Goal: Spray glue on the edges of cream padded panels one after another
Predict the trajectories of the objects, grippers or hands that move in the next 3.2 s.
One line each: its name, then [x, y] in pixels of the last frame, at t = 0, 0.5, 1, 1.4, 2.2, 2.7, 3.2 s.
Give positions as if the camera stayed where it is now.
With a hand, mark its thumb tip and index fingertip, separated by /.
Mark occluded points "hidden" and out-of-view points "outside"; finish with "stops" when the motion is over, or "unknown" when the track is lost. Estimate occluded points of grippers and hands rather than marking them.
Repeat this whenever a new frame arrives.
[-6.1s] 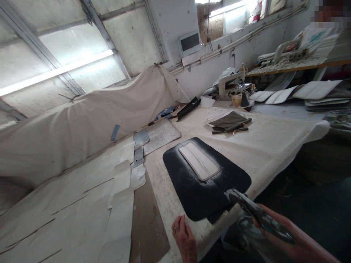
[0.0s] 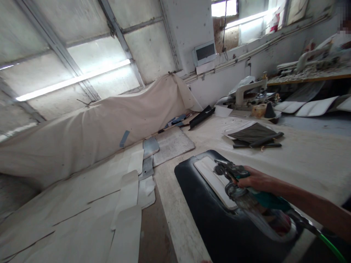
glue spray gun with green hose: [250, 194] [270, 210] [299, 233] [322, 252] [321, 245] [311, 241] outside

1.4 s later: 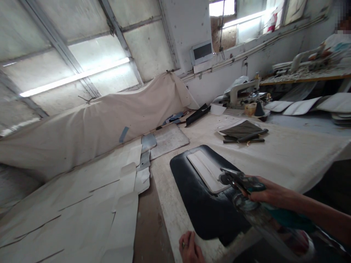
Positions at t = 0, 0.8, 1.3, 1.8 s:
glue spray gun with green hose: [257, 205] [258, 201] [252, 199] [273, 222]
right hand: [252, 198]/[246, 195] [249, 193]/[244, 190] [246, 192]/[241, 189] [269, 215]/[263, 211]

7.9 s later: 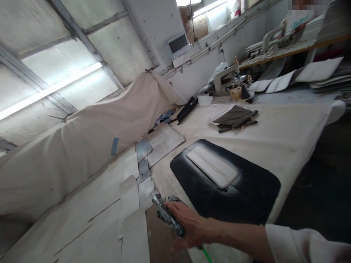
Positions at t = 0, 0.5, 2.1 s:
glue spray gun with green hose: [171, 216] [180, 212] [180, 212]
black rounded panel with cream centre: [222, 183] [222, 183] [230, 184]
right hand: [178, 256]/[164, 205] [230, 202]/[218, 179] [253, 169]/[242, 160]

